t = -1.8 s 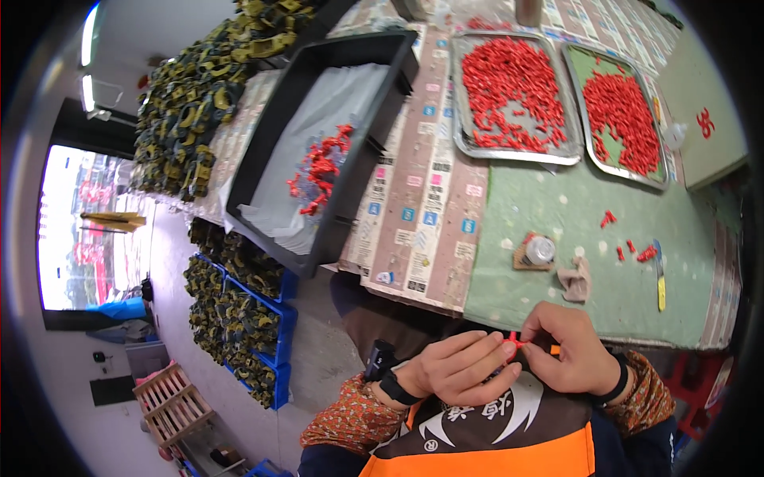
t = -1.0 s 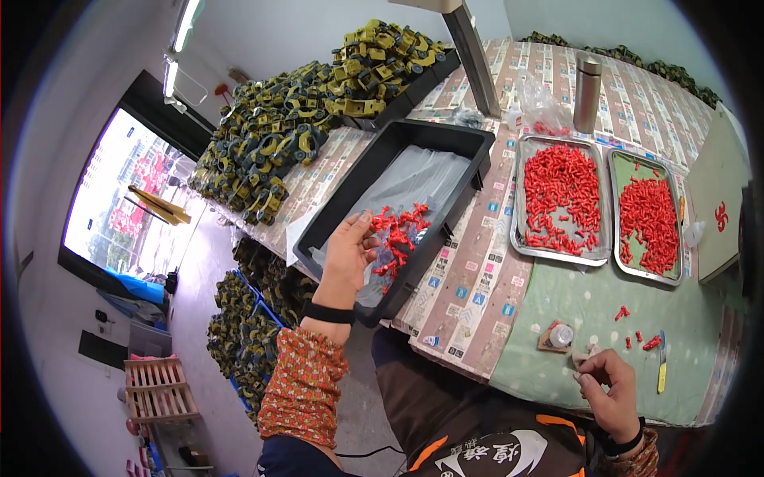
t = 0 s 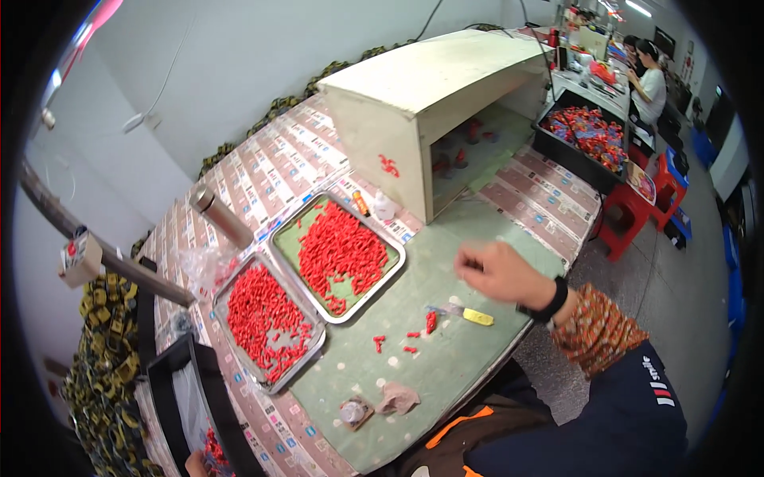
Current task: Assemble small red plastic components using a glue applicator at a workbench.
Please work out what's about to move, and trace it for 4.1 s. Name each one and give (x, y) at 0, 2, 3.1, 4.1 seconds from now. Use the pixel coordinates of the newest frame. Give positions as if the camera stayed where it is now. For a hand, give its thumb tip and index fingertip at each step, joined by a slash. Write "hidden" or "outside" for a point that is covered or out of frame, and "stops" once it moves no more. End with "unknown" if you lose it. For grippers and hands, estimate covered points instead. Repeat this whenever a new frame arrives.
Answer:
red and translucent blue toy figure: hidden hidden (452, 286) (413, 419)
bunch of red and blue toy figures: hidden hidden (441, 295) (427, 312)
right hand: (463, 271)/(464, 270) (446, 131)/(442, 119) (456, 294)/(441, 282) (410, 407)/(390, 410)

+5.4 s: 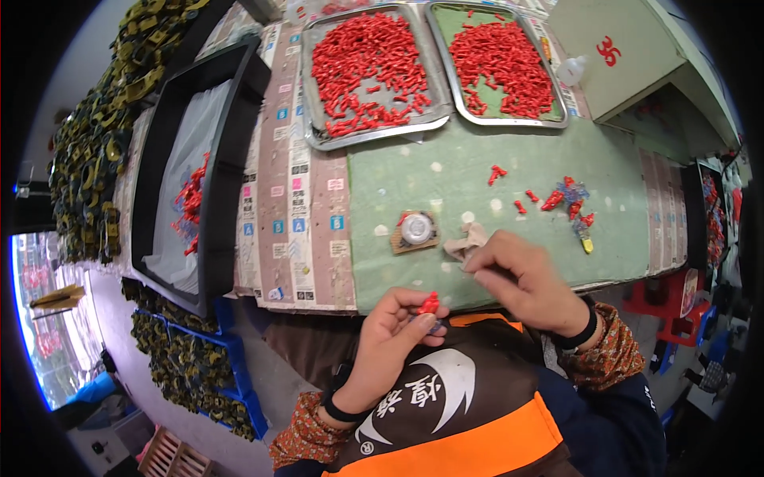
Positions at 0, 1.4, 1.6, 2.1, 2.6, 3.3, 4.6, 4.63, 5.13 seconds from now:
red and translucent blue toy figure: (430, 310) (424, 304) (423, 304) (423, 304) (423, 304) (424, 293) (421, 297) stops
small red plastic limb piece: (499, 171) (499, 171) (499, 171) (499, 171) (499, 170) (475, 232) (447, 296) (455, 288) (515, 181)
right hand: (485, 276)/(481, 269) (539, 202)/(543, 197) (542, 202)/(545, 198) (537, 204)/(542, 196) (514, 175)/(517, 166) (495, 235)/(494, 226) (474, 305)/(463, 287) (479, 295)/(469, 278) (529, 188)/(527, 179)

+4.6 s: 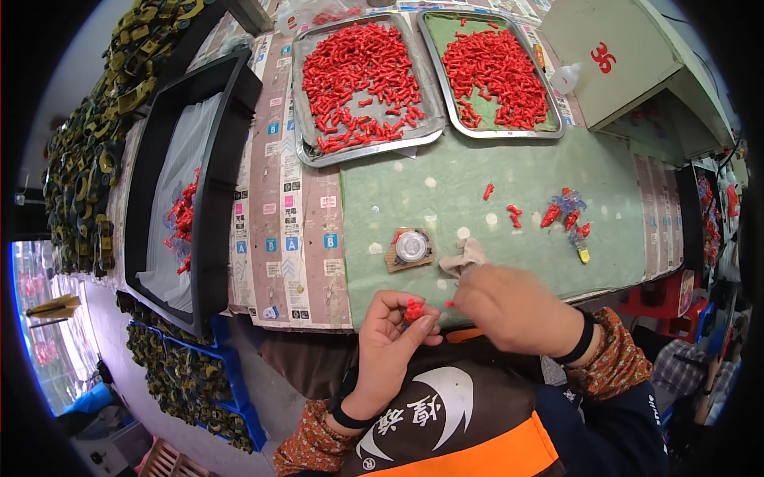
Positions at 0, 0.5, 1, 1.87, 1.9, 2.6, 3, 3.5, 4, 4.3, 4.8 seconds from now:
red and translucent blue toy figure: (417, 314) (413, 317) (419, 316) (409, 318) (408, 318) (394, 311) (386, 313) (387, 311) (391, 312) (394, 314) (388, 323)
small red plastic limb piece: (450, 305) (508, 195) stops
small red plastic limb piece: (488, 192) (488, 192) (491, 192) (431, 312) (430, 312) (426, 253) (415, 249) (411, 251) (436, 258) (437, 265) (400, 321)
left hand: (428, 318)/(415, 301) (424, 321)/(411, 304) (423, 323)/(418, 301) (426, 318)/(424, 305) (426, 319)/(424, 306) (400, 319)/(401, 291) (390, 320)/(391, 291) (388, 321)/(389, 287) (391, 321)/(389, 297) (393, 325)/(391, 302) (390, 332)/(375, 315)
right hand: (474, 311)/(464, 295) (523, 200)/(520, 191) (501, 197)/(500, 189) (441, 318)/(442, 306) (440, 317)/(441, 307) (449, 255)/(449, 248) (444, 249)/(438, 242) (440, 248)/(435, 241) (458, 247)/(453, 250) (461, 252)/(452, 258) (416, 311)/(418, 310)

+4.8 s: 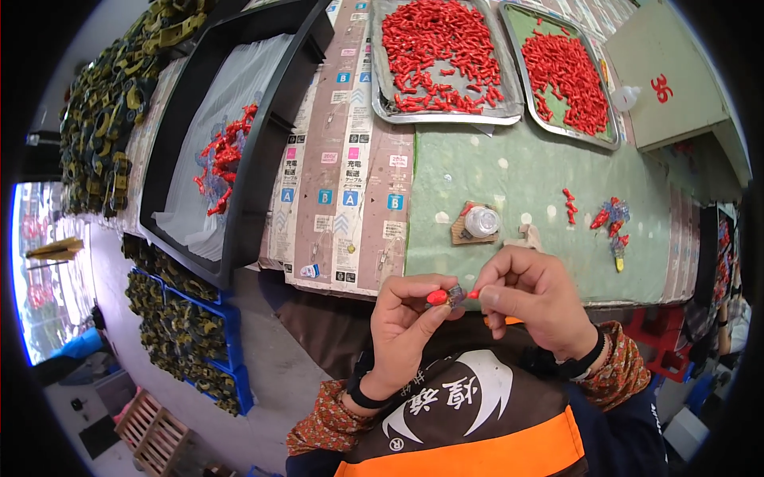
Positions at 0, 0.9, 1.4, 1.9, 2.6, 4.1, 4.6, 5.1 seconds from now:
red and translucent blue toy figure: (445, 297) (440, 315) (442, 317) (440, 317) (441, 318) (451, 315) (444, 306) (445, 308)
small red plastic limb piece: (474, 295) (456, 319) (457, 320) (454, 319) (455, 318) (466, 313) (477, 306) (467, 307)
left hand: (446, 308)/(433, 287) (444, 325)/(426, 314) (445, 321)/(434, 316) (444, 323)/(432, 314) (439, 319)/(435, 316) (448, 321)/(442, 310) (443, 315)/(434, 302) (437, 309)/(435, 291)
right hand: (486, 287)/(484, 287) (462, 316)/(466, 316) (464, 318)/(466, 318) (460, 318)/(468, 317) (465, 317)/(469, 318) (477, 310)/(473, 309) (489, 301)/(483, 304) (480, 302)/(475, 306)

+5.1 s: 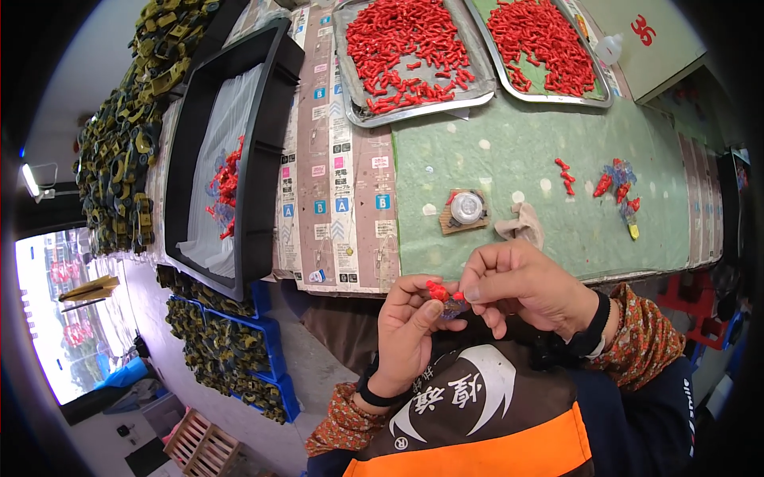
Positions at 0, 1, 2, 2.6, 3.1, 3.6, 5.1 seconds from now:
red and translucent blue toy figure: (443, 298) (410, 295) (425, 307) (428, 311) (432, 313) (439, 316) hidden
small red plastic limb piece: (458, 296) (465, 283) (439, 309) (438, 312) (441, 313) (447, 318) (455, 319)
left hand: (433, 300)/(432, 282) (421, 295)/(416, 260) (433, 314)/(413, 301) (431, 322)/(415, 306) (436, 317)/(425, 308) (440, 317)/(436, 309) unknown
right hand: (470, 289)/(468, 294) (474, 276)/(474, 279) (449, 305)/(451, 306) (445, 311)/(449, 310) (448, 311)/(454, 311) (452, 316)/(458, 315) (460, 317)/(466, 316)

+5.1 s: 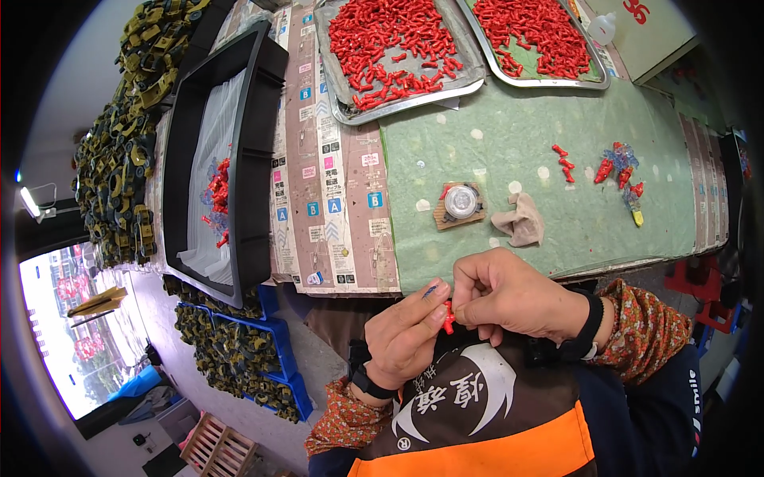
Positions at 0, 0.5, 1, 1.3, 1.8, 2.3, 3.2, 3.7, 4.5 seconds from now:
red and translucent blue toy figure: hidden hidden (447, 314) (447, 311) (440, 304) (443, 305) (447, 308) (441, 305) (452, 298)
small red plastic limb piece: (454, 317) (454, 318) (453, 318) (453, 312) (452, 298) (453, 298) (457, 301) (461, 294) (468, 289)
right hand: (459, 315)/(465, 314) (460, 316)/(466, 315) (460, 316)/(466, 314) (459, 311)/(466, 307) (465, 302)/(463, 290) (464, 306)/(468, 292) (471, 308)/(470, 296) (473, 299)/(474, 286) (479, 283)/(482, 279)

